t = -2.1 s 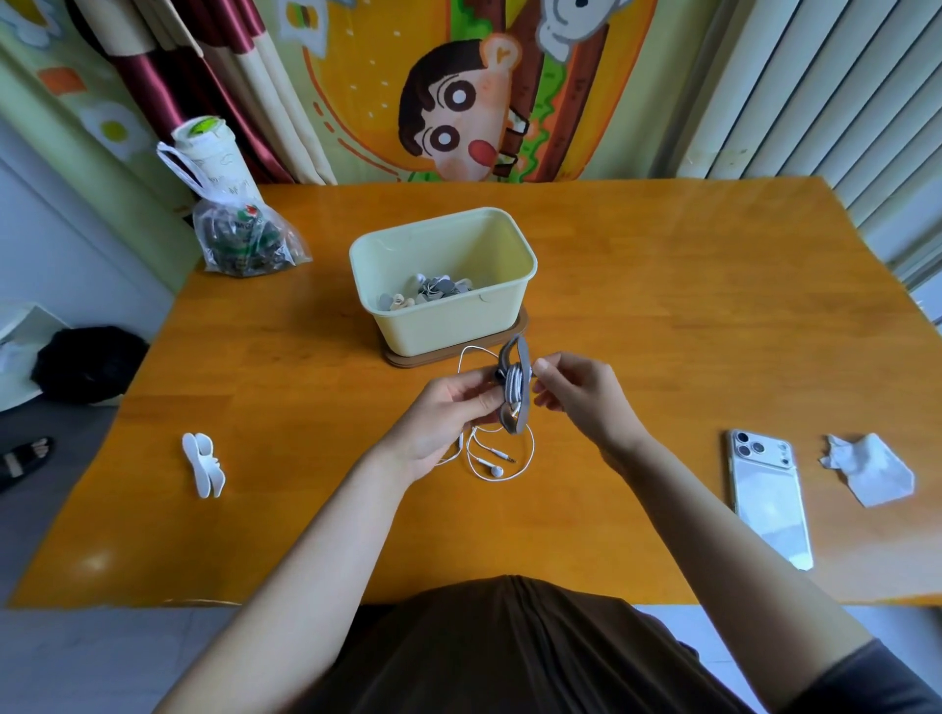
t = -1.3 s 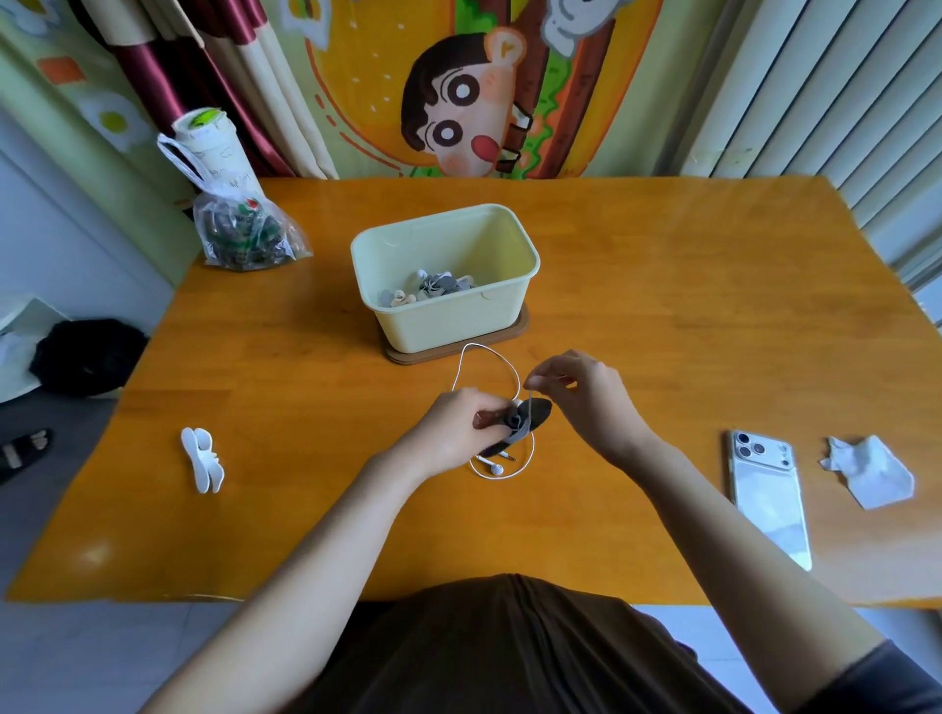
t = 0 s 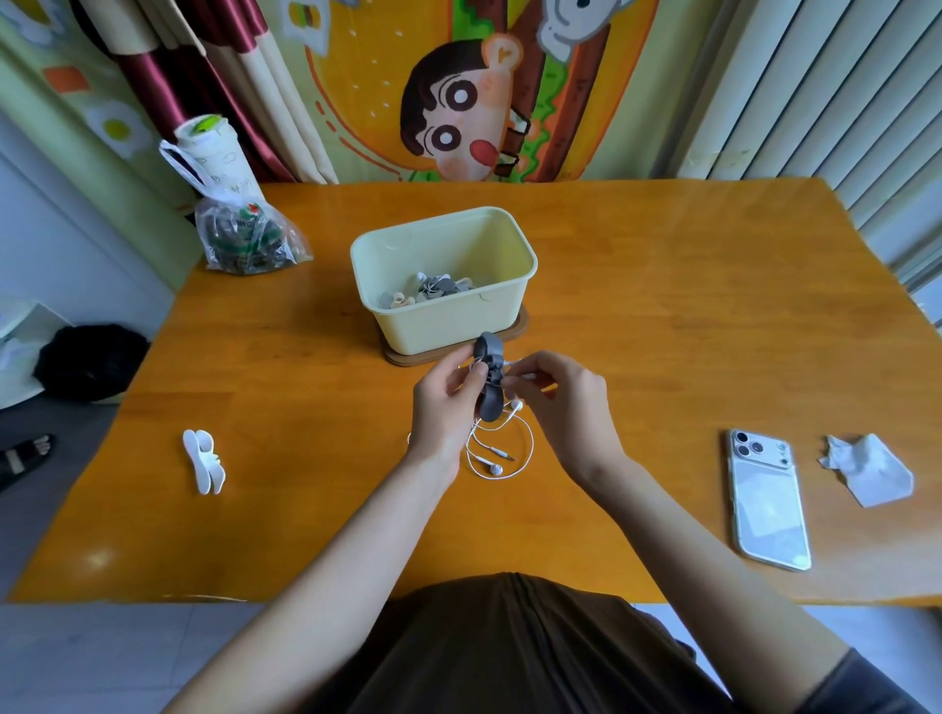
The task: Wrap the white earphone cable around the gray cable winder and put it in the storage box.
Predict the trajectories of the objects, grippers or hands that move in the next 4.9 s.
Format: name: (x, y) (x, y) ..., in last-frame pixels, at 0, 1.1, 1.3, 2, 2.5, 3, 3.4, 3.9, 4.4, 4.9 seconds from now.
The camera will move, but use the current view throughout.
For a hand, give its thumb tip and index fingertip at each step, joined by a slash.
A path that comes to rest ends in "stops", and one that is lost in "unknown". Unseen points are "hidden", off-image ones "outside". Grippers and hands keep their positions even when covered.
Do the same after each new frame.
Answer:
gray cable winder with white earphones: (489, 377) (501, 383) (497, 381) (494, 383) (495, 394) (483, 375) (484, 337) (439, 257) (421, 287) hidden
left hand: (480, 366)/(480, 342) (500, 367)/(511, 352) (491, 361)/(488, 360) (479, 372)/(473, 379) (483, 384)/(482, 389) (472, 371)/(479, 359) (474, 341)/(475, 332) (401, 306)/(403, 300) (401, 305)/(402, 307) (393, 334)/(404, 316)
right hand: (507, 379)/(510, 379) (509, 373)/(515, 375) (514, 376)/(515, 372) (510, 383)/(512, 382) (504, 388)/(515, 394) (513, 368)/(510, 357) (488, 358)/(499, 342) (451, 266)/(455, 251) (440, 284)/(431, 286) (441, 283)/(435, 280)

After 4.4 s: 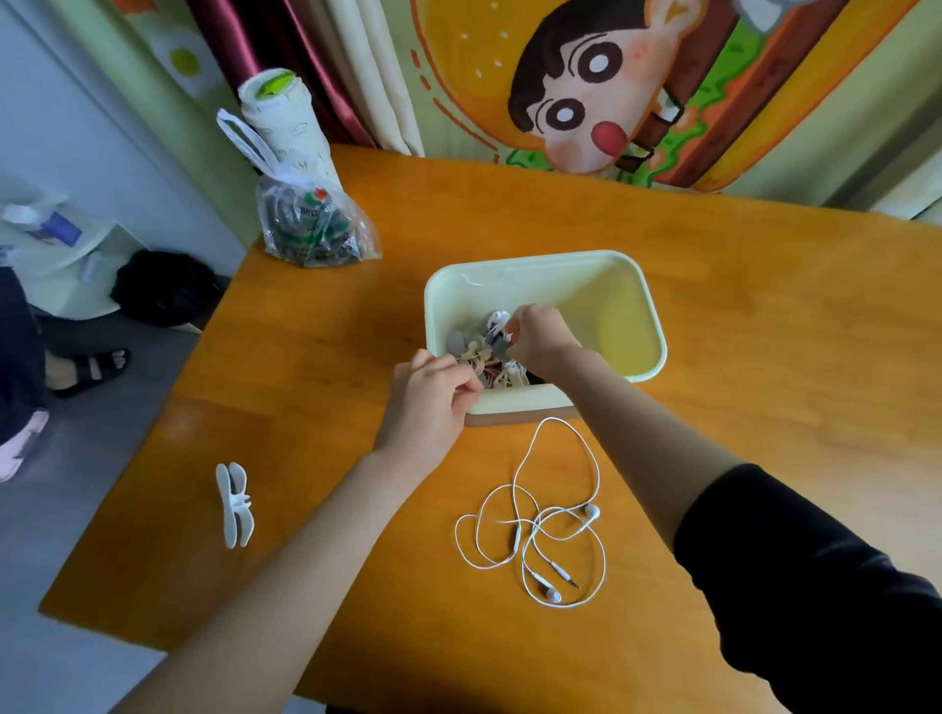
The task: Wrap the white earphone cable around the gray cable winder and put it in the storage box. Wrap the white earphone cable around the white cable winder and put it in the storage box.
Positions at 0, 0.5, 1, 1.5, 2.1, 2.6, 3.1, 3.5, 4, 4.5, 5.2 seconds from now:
white wired earphones: (537, 526) (537, 526) (537, 526) (527, 512) (586, 434) (527, 478) (556, 471) (535, 478) (544, 527) (546, 497) (525, 511)
left hand: (477, 385)/(477, 385) (460, 424)/(478, 406) (484, 562)/(475, 554) (500, 474)/(501, 491) (506, 486)/(515, 518) (565, 470)/(588, 499) (508, 462)/(532, 484) (489, 464)/(513, 483) (592, 525)/(611, 554) (508, 538)/(517, 567) (524, 512)/(540, 539)
right hand: (526, 341)/(515, 336) (535, 383)/(527, 374) (565, 556)/(557, 518) (536, 533)/(536, 545) (757, 426)/(731, 444) (575, 544)/(556, 514) (664, 523)/(632, 527) (750, 529)/(709, 511) (580, 530)/(573, 519) (684, 513)/(687, 516) (598, 563)/(602, 576)

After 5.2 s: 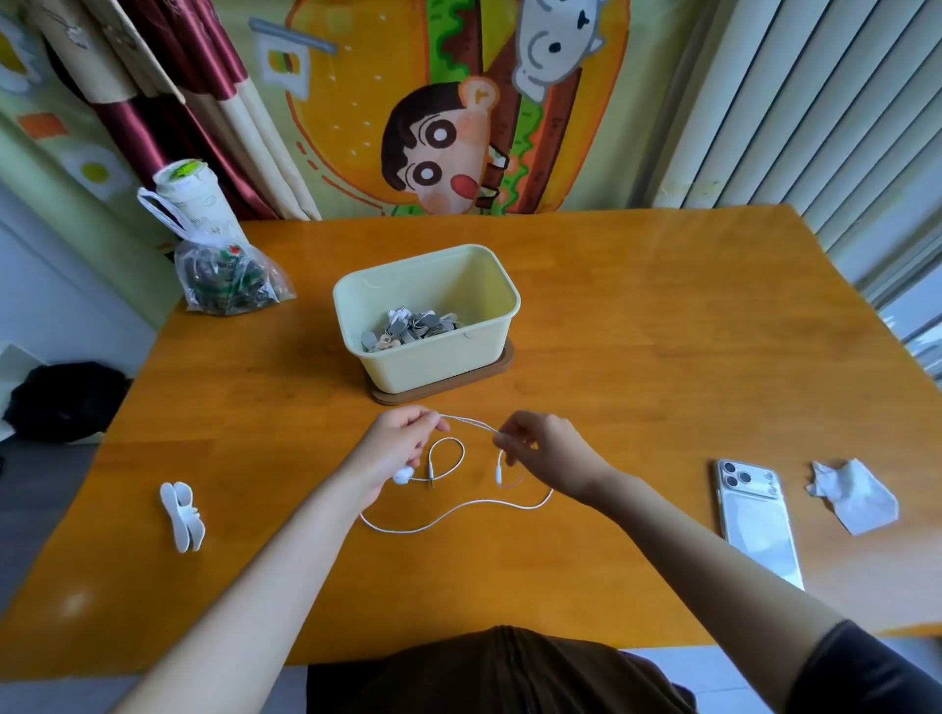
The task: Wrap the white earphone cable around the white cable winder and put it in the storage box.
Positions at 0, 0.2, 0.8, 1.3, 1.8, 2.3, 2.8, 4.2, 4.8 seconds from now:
white wired earphones: (453, 459) (447, 465) (492, 508) (468, 477) (457, 485) (463, 477) (487, 503) (452, 519) (446, 526)
white cable winder: (181, 517) (181, 517) (181, 517) (181, 517) (181, 517) (181, 517) (181, 517) (181, 517) (262, 496)
left hand: (433, 415)/(449, 431) (382, 436)/(397, 451) (490, 425)/(498, 437) (393, 468)/(403, 468) (420, 423)/(428, 449) (452, 441)/(464, 469) (490, 448)/(496, 466) (246, 533)/(242, 503) (276, 532)/(257, 507)
right hand: (494, 435)/(500, 445) (534, 412)/(538, 428) (490, 426)/(496, 436) (568, 413)/(578, 422) (542, 432)/(550, 452) (574, 337)/(583, 338) (494, 463)/(486, 458) (386, 503)/(385, 511) (391, 505)/(388, 509)

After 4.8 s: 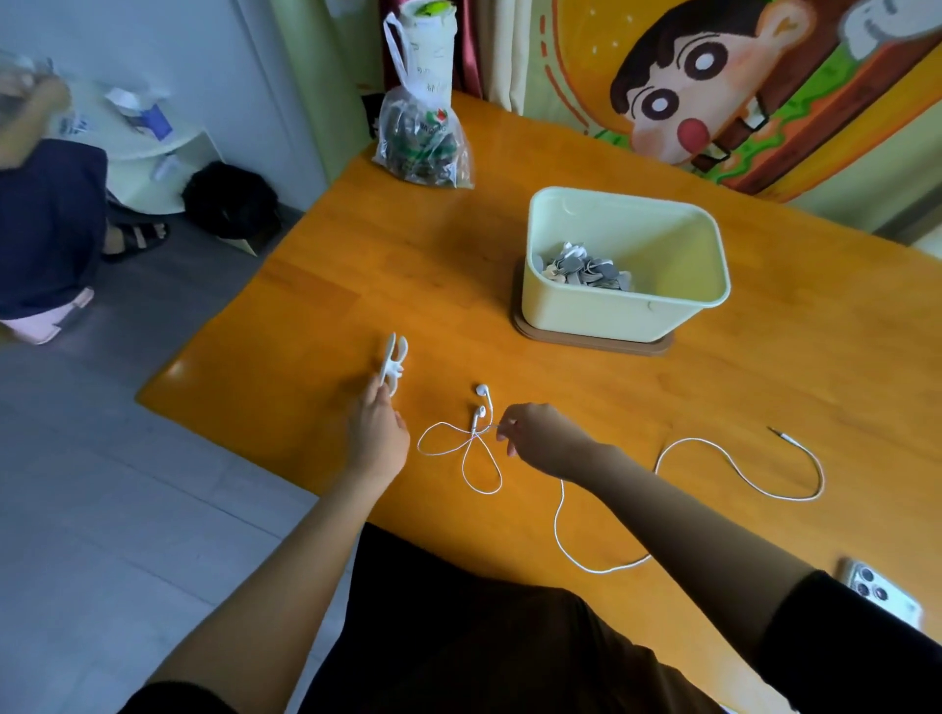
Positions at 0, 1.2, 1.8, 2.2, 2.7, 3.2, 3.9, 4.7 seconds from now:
white wired earphones: (548, 478) (664, 484) (694, 485) (694, 481) (688, 493) (709, 462) (728, 491) (721, 485)
white cable winder: (391, 367) (542, 410) (572, 421) (569, 427) (572, 431) (617, 456) (659, 442) (673, 420)
left hand: (391, 404)/(381, 374) (562, 431)/(567, 457) (593, 447)/(605, 458) (562, 434)/(565, 445) (577, 441)/(545, 430) (618, 466)/(593, 451) (663, 460)/(664, 459) (670, 435)/(678, 429)
right hand: (504, 433)/(498, 435) (666, 422)/(646, 436) (596, 469)/(594, 438) (628, 460)/(611, 471) (658, 502)/(644, 505) (682, 386)/(669, 397) (663, 432)/(658, 439) (686, 433)/(680, 444)

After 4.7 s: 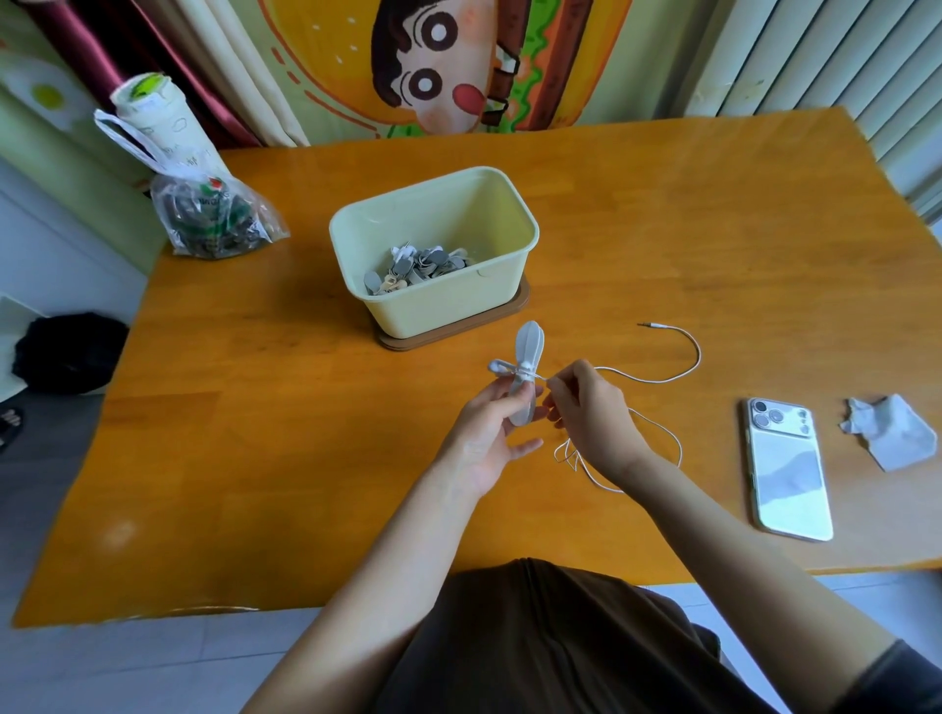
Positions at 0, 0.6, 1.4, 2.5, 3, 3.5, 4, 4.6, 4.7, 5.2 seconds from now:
white cable winder: (525, 372) (527, 379) (523, 379) (525, 383) (524, 403) (525, 353) (515, 353) (505, 394) (519, 398) (548, 393)
left hand: (535, 384)/(541, 376) (524, 379)/(534, 375) (517, 378)/(536, 380) (528, 378)/(523, 373) (523, 405)/(524, 397) (522, 354)/(524, 344) (512, 353)/(518, 344) (499, 397)/(498, 383) (510, 403)/(511, 387) (544, 402)/(549, 380)
right hand: (551, 374)/(552, 386) (530, 376)/(536, 373) (547, 376)/(540, 376) (534, 383)/(531, 397) (546, 357)/(550, 353) (536, 362)/(537, 387) (521, 378)/(518, 400) (540, 378)/(539, 391) (552, 363)/(548, 371) (559, 346)/(556, 354)

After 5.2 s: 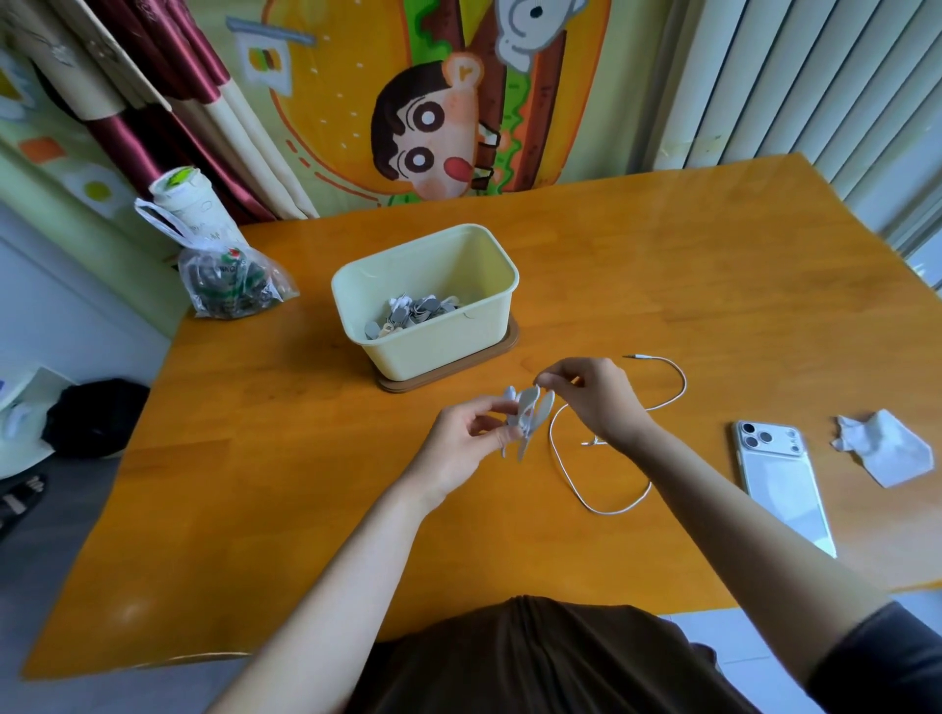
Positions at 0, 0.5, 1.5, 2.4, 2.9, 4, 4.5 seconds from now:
white cable winder: (527, 418) (479, 375) (535, 428) (498, 405) (532, 440) (492, 387) (510, 420)
left hand: (524, 426)/(527, 405) (483, 378)/(487, 364) (532, 435)/(535, 415) (496, 409)/(492, 400) (528, 449)/(535, 431) (491, 391)/(490, 374) (508, 425)/(510, 403)
right hand: (537, 375)/(536, 383) (507, 421)/(499, 443) (548, 366)/(555, 371) (508, 430)/(506, 444) (561, 382)/(559, 381) (507, 427)/(505, 435) (546, 385)/(548, 385)

